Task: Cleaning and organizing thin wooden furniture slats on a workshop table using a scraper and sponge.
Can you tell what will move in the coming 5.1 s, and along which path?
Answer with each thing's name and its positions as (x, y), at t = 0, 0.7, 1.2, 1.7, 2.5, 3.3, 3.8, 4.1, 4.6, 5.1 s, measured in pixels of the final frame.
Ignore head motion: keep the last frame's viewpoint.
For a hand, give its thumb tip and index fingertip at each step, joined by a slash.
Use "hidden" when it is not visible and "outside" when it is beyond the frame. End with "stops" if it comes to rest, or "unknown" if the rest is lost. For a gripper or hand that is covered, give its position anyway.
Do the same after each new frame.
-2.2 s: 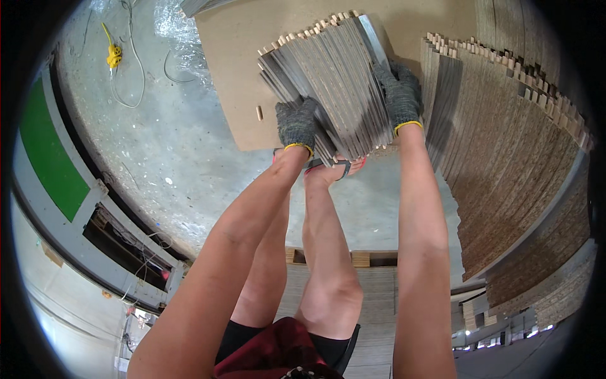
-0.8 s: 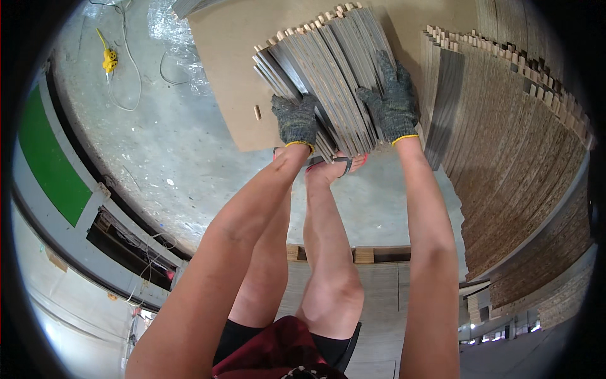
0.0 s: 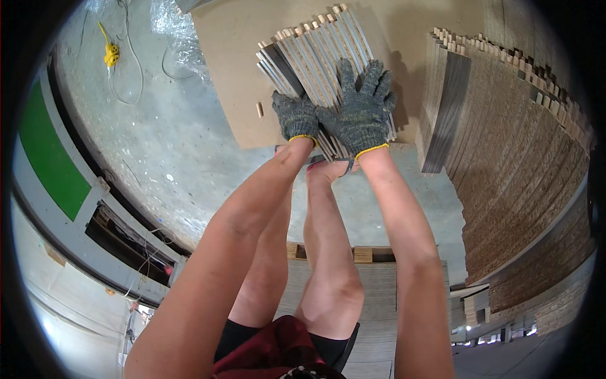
bundle of grey wooden slats: (303, 93) (296, 93) (296, 96) (296, 97) (295, 96) (299, 99) (327, 92) (302, 90) stops
bundle of grey wooden slats: (348, 78) (346, 73) (359, 70) (358, 71) (356, 69) (355, 72) (373, 81) (352, 86) stops
left hand: (308, 89)/(285, 89) (303, 92)/(282, 90) (298, 96)/(278, 94) (298, 105)/(263, 93) (318, 91)/(307, 89) (306, 98)/(262, 105) (336, 94)/(323, 84) (321, 94)/(290, 76) (317, 102)/(268, 72) (321, 99)/(261, 70)
right hand: (320, 108)/(346, 61) (319, 109)/(341, 61) (340, 100)/(365, 55) (339, 102)/(361, 55) (340, 104)/(362, 57) (337, 101)/(359, 57) (379, 76)/(405, 62) (340, 95)/(368, 85) (321, 105)/(371, 74) (320, 102)/(357, 69)

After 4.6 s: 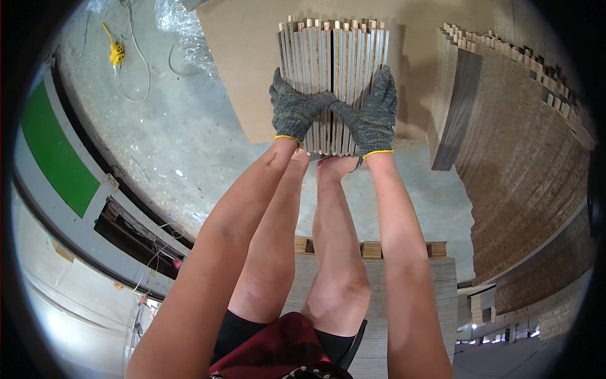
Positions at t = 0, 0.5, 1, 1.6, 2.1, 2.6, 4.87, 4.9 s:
bundle of grey wooden slats: (308, 87) (309, 86) (307, 85) (297, 93) (250, 181) (164, 313) (47, 234) (46, 233)
bundle of grey wooden slats: (360, 87) (362, 87) (366, 86) (362, 82) (362, 137) (350, 324) (25, 206) (26, 204)
left hand: (329, 98)/(279, 69) (333, 96)/(273, 66) (332, 92)/(269, 66) (309, 101)/(257, 67) (238, 186)/(239, 151) (145, 315)/(152, 289) (51, 243)/(47, 228) (51, 243)/(47, 228)
right hand: (333, 102)/(383, 71) (332, 99)/(369, 66) (338, 94)/(372, 66) (333, 90)/(372, 60) (356, 131)/(374, 85) (358, 347)/(343, 304) (25, 208)/(25, 206) (26, 205)/(26, 206)

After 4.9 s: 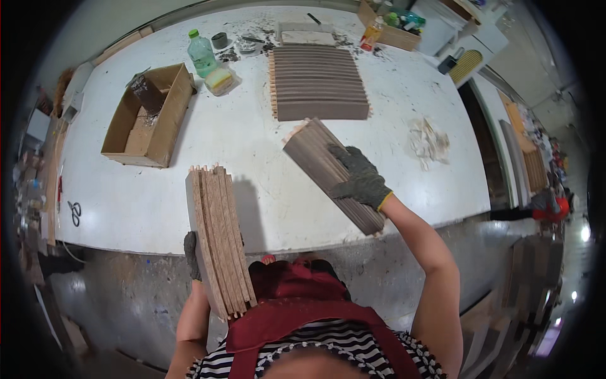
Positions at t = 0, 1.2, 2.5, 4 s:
bundle of grey wooden slats: (220, 241) (308, 187) (327, 170) (330, 167)
bundle of grey wooden slats: (334, 176) (327, 131) (325, 143) (324, 143)
left hand: (186, 231)/(223, 218) (310, 190)/(305, 158) (277, 152)/(262, 136) (266, 104)/(263, 102)
right hand: (333, 192)/(332, 146) (364, 164)/(370, 143) (369, 155)/(382, 137) (364, 117)/(368, 106)

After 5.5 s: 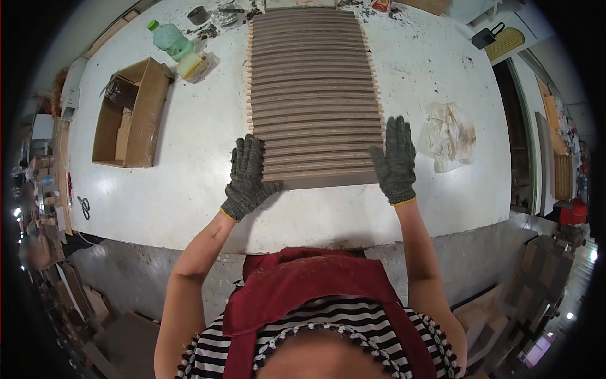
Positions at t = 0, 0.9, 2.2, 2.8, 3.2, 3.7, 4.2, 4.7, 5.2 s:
bundle of grey wooden slats: (319, 167) (320, 167) (307, 155) stops
left hand: (280, 184)/(258, 140) (283, 183)/(260, 140) (236, 212)/(204, 195) (208, 285)/(203, 282) (290, 320)/(296, 318) (291, 332)/(293, 328) (281, 349)/(282, 346) (288, 354)/(287, 351) (286, 371)/(289, 370)
right hand: (371, 146)/(391, 120) (294, 125)/(307, 90) (305, 177)/(308, 141) (232, 276)/(224, 273) (228, 288)/(223, 288) (217, 295)/(219, 288) (196, 288)/(200, 282) (219, 366)/(219, 362) outside/(243, 378)

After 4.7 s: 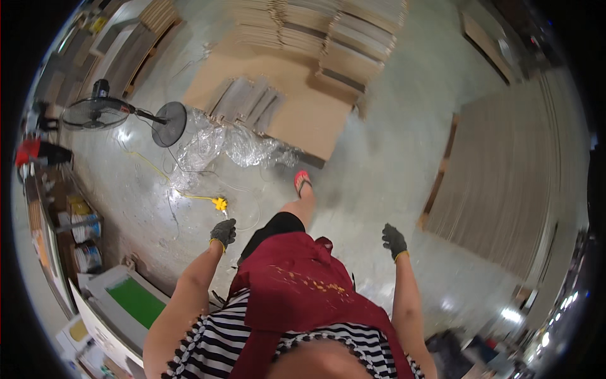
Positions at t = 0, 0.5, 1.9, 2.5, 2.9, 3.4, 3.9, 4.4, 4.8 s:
bundle of grey wooden slats: (341, 81) (341, 81) (346, 83) (350, 97) (332, 96) (317, 140) (259, 225) (185, 289) (155, 348)
left hand: (234, 220)/(234, 223) (290, 144)/(289, 137) (333, 76)/(321, 75) (334, 99)/(320, 98) (310, 110)/(299, 101) (301, 165)/(284, 162) (258, 264)/(246, 268) (202, 321)/(196, 323) (176, 360)/(178, 372)
right hand: (387, 225)/(383, 227) (395, 144)/(388, 155) (374, 92)/(367, 94) (385, 97)/(377, 98) (369, 86)/(362, 88) (348, 101)/(341, 104) (255, 162)/(253, 169) (160, 242)/(162, 245) (124, 317)/(126, 319)

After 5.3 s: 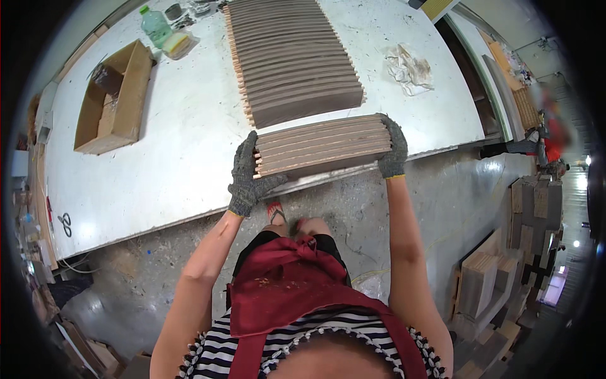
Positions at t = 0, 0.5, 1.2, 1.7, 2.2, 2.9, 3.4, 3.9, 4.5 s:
bundle of grey wooden slats: (305, 101) (305, 101) (308, 116) (308, 115) (309, 120) stops
bundle of grey wooden slats: (298, 73) (298, 73) (298, 73) (298, 73) (301, 86) (299, 95) (296, 101) (301, 102) (301, 102)
bundle of grey wooden slats: (322, 146) (310, 141) (318, 150) stops
left hand: (286, 177)/(255, 133) (281, 170)/(238, 135) (283, 167)/(244, 122) (251, 118)/(241, 101) (246, 107)/(238, 90) (236, 81)/(232, 71) (226, 64)/(223, 61) (229, 55)/(236, 67) (203, 128)/(202, 116)
right hand: (390, 127)/(382, 117) (369, 115)/(370, 99) (359, 110)/(362, 91) (357, 96)/(357, 82) (354, 86)/(352, 75) (343, 60)/(342, 53) (335, 48)/(334, 42) (348, 53)/(346, 43) (290, 85)/(291, 55)

